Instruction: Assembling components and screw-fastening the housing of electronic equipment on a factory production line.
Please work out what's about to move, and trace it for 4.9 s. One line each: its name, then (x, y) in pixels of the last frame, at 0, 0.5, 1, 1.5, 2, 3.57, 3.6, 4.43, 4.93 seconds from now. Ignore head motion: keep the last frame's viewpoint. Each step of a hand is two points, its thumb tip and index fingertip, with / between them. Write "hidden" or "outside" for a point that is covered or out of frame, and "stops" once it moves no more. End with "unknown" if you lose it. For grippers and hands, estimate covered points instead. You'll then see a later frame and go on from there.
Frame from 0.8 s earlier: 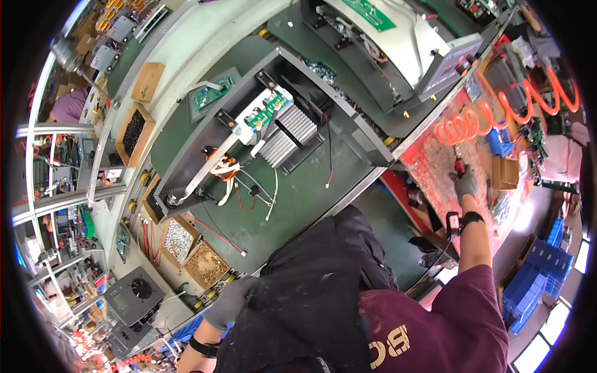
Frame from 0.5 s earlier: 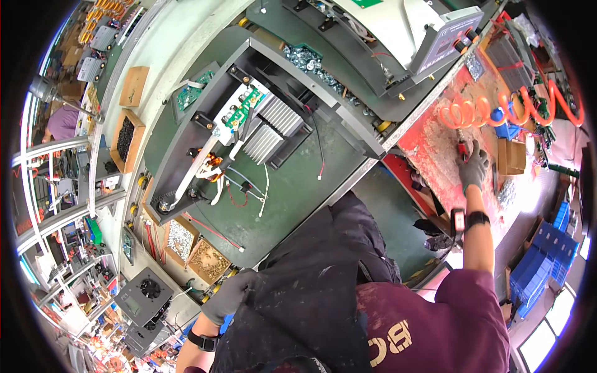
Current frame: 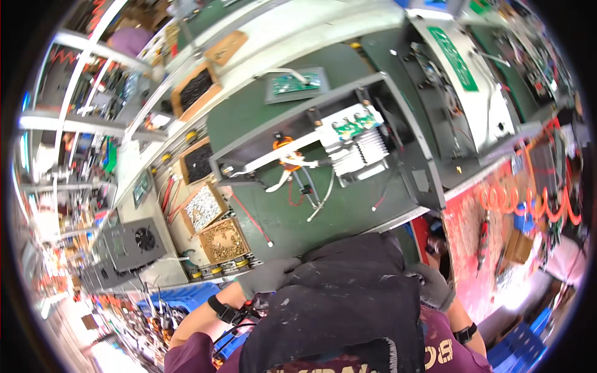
red pneumatic screwdriver: (483, 239) (483, 239) (483, 239) hidden hidden hidden hidden (473, 71) (253, 163)
green work pallet: (303, 159) (303, 159) (303, 159) (307, 144) (329, 137) stops
left hand: (295, 277)/(303, 271) (282, 280)/(286, 276) (234, 232)/(243, 229) (232, 156)/(232, 160) (226, 148)/(226, 148) (213, 157)/(217, 154) (213, 156)/(217, 154) (245, 166)/(264, 177) (241, 174)/(270, 182)
right hand: (410, 283)/(406, 275) (398, 263)/(397, 257) (369, 267)/(368, 256) (369, 228)/(377, 225) (357, 225)/(362, 221) (483, 233)/(490, 225) (485, 233)/(491, 224) (561, 92)/(500, 13) (208, 198)/(213, 101)

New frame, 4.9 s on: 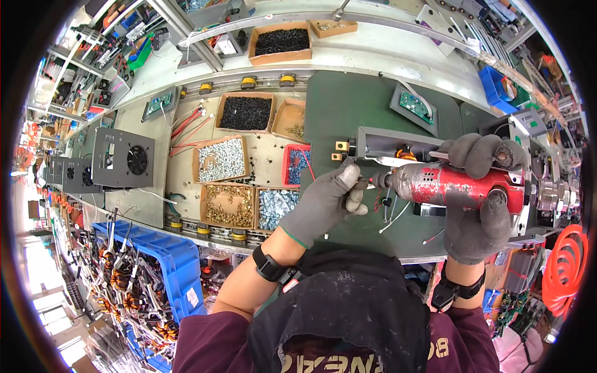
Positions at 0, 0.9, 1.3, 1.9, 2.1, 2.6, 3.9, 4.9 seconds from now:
red pneumatic screwdriver: (452, 187) (455, 194) (455, 173) (459, 161) (469, 167) (462, 151) (480, 170) (447, 291)
red wire with white connector: (310, 168) (310, 168) (310, 168) (320, 200) (325, 209) (388, 196) (379, 197) (371, 203)
left hand: (350, 164)/(364, 185) (359, 166)/(370, 184) (367, 173)/(373, 196) (305, 156)/(298, 161) (313, 173)/(308, 175) (396, 184)/(392, 192) (387, 180)/(384, 186) (346, 199)/(342, 193)
right hand: (497, 220)/(503, 148) (488, 216)/(496, 156) (489, 179)/(470, 126) (461, 162)/(465, 130) (469, 166)/(473, 135) (441, 147)/(454, 128) (455, 164)/(470, 135) (438, 291)/(453, 282)

